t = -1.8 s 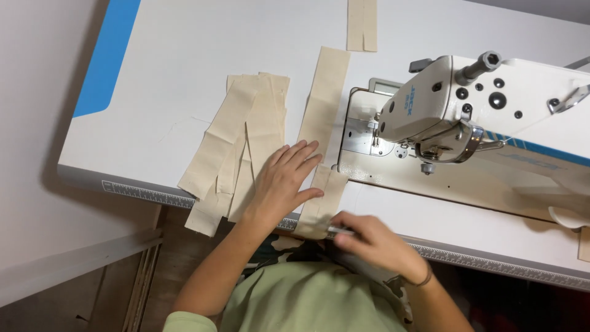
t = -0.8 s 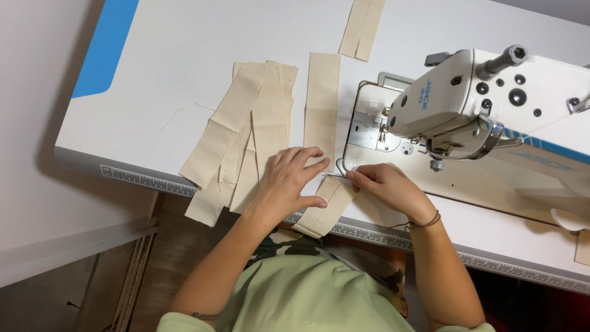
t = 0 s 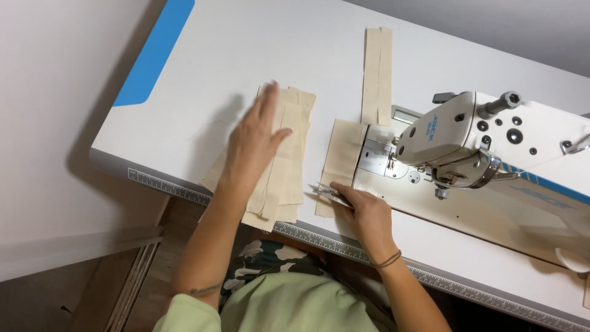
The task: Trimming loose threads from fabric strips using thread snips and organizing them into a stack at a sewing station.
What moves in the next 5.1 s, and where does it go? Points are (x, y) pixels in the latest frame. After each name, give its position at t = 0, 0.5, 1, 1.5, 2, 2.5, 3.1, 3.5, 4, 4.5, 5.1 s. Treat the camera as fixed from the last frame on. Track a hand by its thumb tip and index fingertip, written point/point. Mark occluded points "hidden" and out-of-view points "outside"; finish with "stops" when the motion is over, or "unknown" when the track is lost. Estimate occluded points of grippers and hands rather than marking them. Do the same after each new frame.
metal thread snips: (332, 195) (361, 196) (355, 190) (352, 191) (350, 191) (465, 213) (473, 214) stops
beige fabric strip: (340, 166) (320, 212) (317, 221) (321, 221) (321, 223) (320, 217) (322, 209) (308, 178) (314, 182) (308, 229) hidden
beige fabric strip: (377, 77) (377, 77) (377, 77) (377, 77) (377, 77) (377, 77) (355, 127) (338, 190) (338, 229) (318, 167) (321, 164)
left hand: (289, 134)/(278, 82) (325, 222)/(330, 206) (332, 208)/(342, 176) (334, 212)/(341, 176) (335, 218)/(342, 173) (333, 198)/(335, 171) (324, 213)/(326, 186) (313, 168)/(315, 141) (317, 167)/(325, 145) (272, 151)/(246, 128) (305, 163)/(321, 153)
right hand: (336, 203)/(332, 185) (369, 196)/(367, 210) (368, 188)/(367, 211) (366, 191)/(365, 215) (361, 191)/(361, 212) (463, 213)/(472, 212) (345, 200)/(351, 177) (338, 250)/(332, 243) (361, 169)/(370, 143) (295, 183)/(318, 143) (310, 284)/(302, 273)

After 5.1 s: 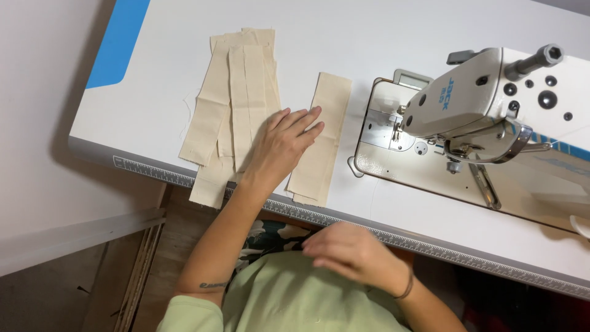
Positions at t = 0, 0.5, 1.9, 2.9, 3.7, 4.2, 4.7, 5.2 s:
metal thread snips: (485, 186) (465, 176) (327, 180) (316, 176) (338, 173) (339, 175) (344, 195) (378, 157)
beige fabric strip: (248, 106) (248, 106) (248, 106) (248, 106) (248, 106) (247, 98) (299, 178) (341, 164)
beige fabric strip: (322, 138) (321, 135) (354, 133) (350, 130) (348, 132) (348, 134) (364, 114) (364, 114)
left hand: (304, 137)/(321, 126) (293, 190)/(285, 191) (307, 183)/(302, 186) (308, 185)/(303, 187) (243, 164)/(248, 144) (256, 156)/(261, 147) (282, 151)/(279, 138) (317, 205)/(321, 201)
right hand: (315, 266)/(305, 254) (454, 186)/(475, 169) (336, 176)/(343, 196) (321, 168)/(327, 193) (331, 186)/(334, 154) (332, 188)/(335, 155) (315, 219)/(321, 178) (386, 152)/(378, 139)

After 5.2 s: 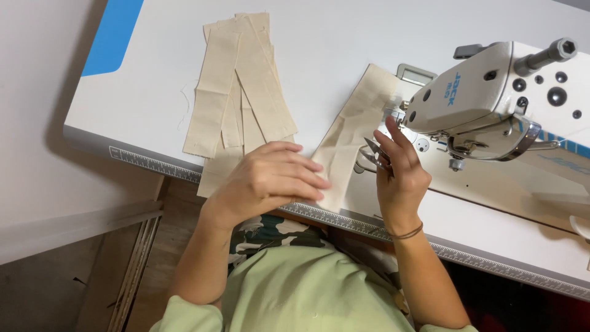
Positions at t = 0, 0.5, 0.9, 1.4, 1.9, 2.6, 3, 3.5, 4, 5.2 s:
metal thread snips: (378, 155) (383, 168) (403, 182) (371, 179) (361, 182) (371, 63) (350, 152) (324, 200) (331, 176) (421, 170)
beige fabric strip: (341, 161) (323, 148) (336, 123) stops
beige fabric strip: (264, 83) (264, 83) (264, 83) (264, 83) (264, 91) (338, 63) (342, 118) (342, 118) (342, 118) (332, 153)
beige fabric strip: hidden hidden hidden hidden (260, 161) (280, 149) (284, 151) (292, 177) (328, 120) (282, 143)
left hand: (316, 204)/(320, 199) (326, 176)/(326, 169) (342, 53)/(336, 8) (270, 113)/(236, 91) (253, 113)/(246, 82) (272, 135)/(267, 107) (271, 142)/(263, 98) (303, 155)/(317, 168) (327, 144)/(298, 129) (285, 142)/(275, 138)
right hand: (386, 149)/(379, 137) (386, 159)/(379, 157) (400, 167)/(396, 161) (369, 169)/(365, 165) (364, 167)/(361, 163) (374, 66)/(377, 67) (360, 157)/(362, 146) (306, 213)/(314, 201) (320, 183)/(317, 174) (343, 157)/(351, 157)

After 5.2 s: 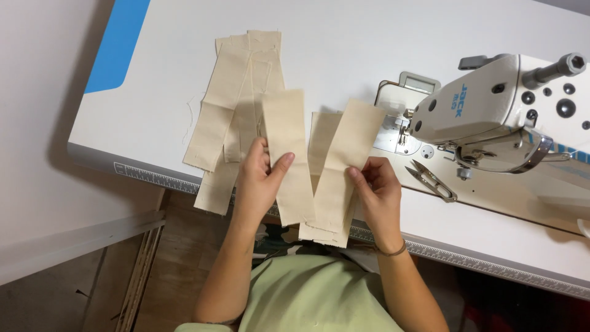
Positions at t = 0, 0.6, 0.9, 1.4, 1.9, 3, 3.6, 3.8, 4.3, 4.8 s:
beige fabric strip: (340, 135) (340, 135) (340, 135) (340, 135) (340, 135) (294, 183) (302, 183) (302, 180) hidden hidden
beige fabric strip: hidden hidden hidden hidden hidden hidden hidden (333, 159) (346, 173) (339, 184)
beige fabric strip: (373, 127) (373, 127) (373, 127) (373, 127) (373, 127) (373, 127) (343, 173) (362, 184) (291, 176) (289, 176)
beige fabric strip: (344, 171) (412, 172) (319, 170) (306, 161) (274, 178) hidden hidden hidden hidden hidden
beige fabric strip: (289, 157) (318, 183) (300, 170) (271, 149) hidden hidden hidden hidden hidden hidden
left hand: (292, 155)/(282, 152) (308, 164)/(323, 155) (290, 164)/(314, 164) (286, 169)/(298, 149) (265, 164)/(273, 146) (300, 174)/(300, 152) (300, 174)/(301, 151) (291, 167)/(293, 148) (294, 164)/(294, 150) (297, 164)/(298, 150)
right hand: (350, 168)/(358, 168) (346, 189)/(348, 212) (302, 190)/(304, 193) (331, 194)/(335, 196) (323, 193)/(332, 193) (366, 175)/(367, 165) (362, 173)/(371, 172) (378, 172)/(397, 157) (338, 187)/(373, 163) (343, 179)/(366, 169)

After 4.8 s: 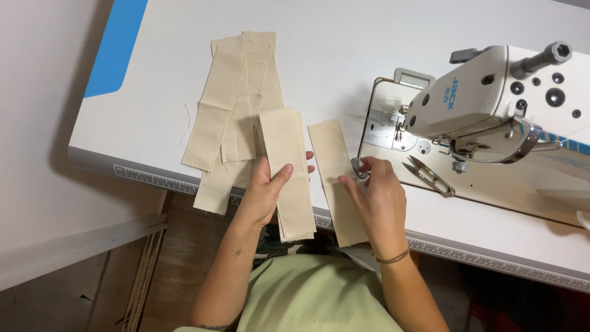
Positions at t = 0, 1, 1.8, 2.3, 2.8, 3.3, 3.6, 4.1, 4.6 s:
beige fabric strip: (337, 180) (349, 164) (319, 133) (314, 130) (314, 130) (314, 130) (314, 130) hidden hidden
beige fabric strip: (288, 172) (317, 164) hidden hidden hidden hidden hidden hidden hidden
beige fabric strip: (214, 105) (214, 105) (214, 105) (217, 101) (260, 115) (332, 163) (340, 201) (322, 144) (319, 128)
beige fabric strip: (239, 124) (239, 124) (239, 124) (239, 124) (239, 124) (239, 124) (239, 124) (231, 102) (239, 115)
left hand: (296, 160)/(296, 147) (297, 124)/(324, 132) (314, 99)/(317, 97) (235, 101)/(204, 86) (256, 118)/(253, 115) (255, 159)/(184, 151) (336, 219)/(334, 186) (254, 126)/(221, 124) (239, 116)/(244, 119)
right hand: (342, 175)/(365, 165) (312, 194)/(318, 204) (335, 166)/(342, 176) (321, 171)/(334, 150) (315, 180)/(327, 154) (377, 173)/(389, 178) (346, 173)/(391, 127) (289, 135)/(314, 98) (278, 143)/(279, 117)

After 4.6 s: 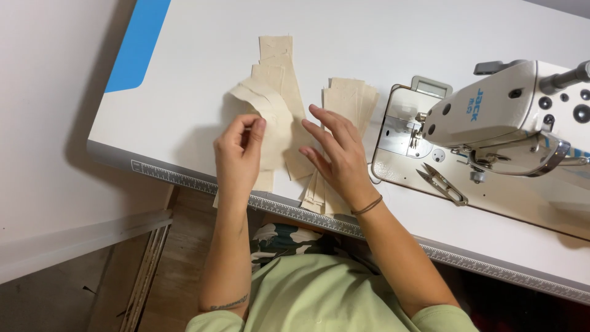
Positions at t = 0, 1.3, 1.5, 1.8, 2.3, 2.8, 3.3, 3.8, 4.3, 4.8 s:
beige fabric strip: (265, 120) (343, 184) (343, 208) (357, 156) (342, 143) stops
beige fabric strip: (218, 198) (218, 198) (218, 198) (218, 198) (218, 198) (254, 131) (301, 163) (316, 169) (346, 192) (343, 195)
left hand: (261, 120)/(265, 123) (222, 140)/(165, 112) (346, 230)/(355, 232) (369, 128)/(347, 152) (327, 86)/(313, 68) (272, 143)/(233, 118) (289, 169)/(277, 166) (270, 132)/(158, 128) (341, 193)/(316, 222) (333, 200)/(306, 226)
right hand: (297, 147)/(300, 122) (382, 175)/(372, 161) (374, 191)/(355, 165) (344, 211)/(349, 192) (348, 185)/(365, 165) (354, 182)/(372, 163) (324, 225)/(326, 172) (366, 188)/(365, 184) (395, 222)/(351, 166) (415, 310)/(392, 291)

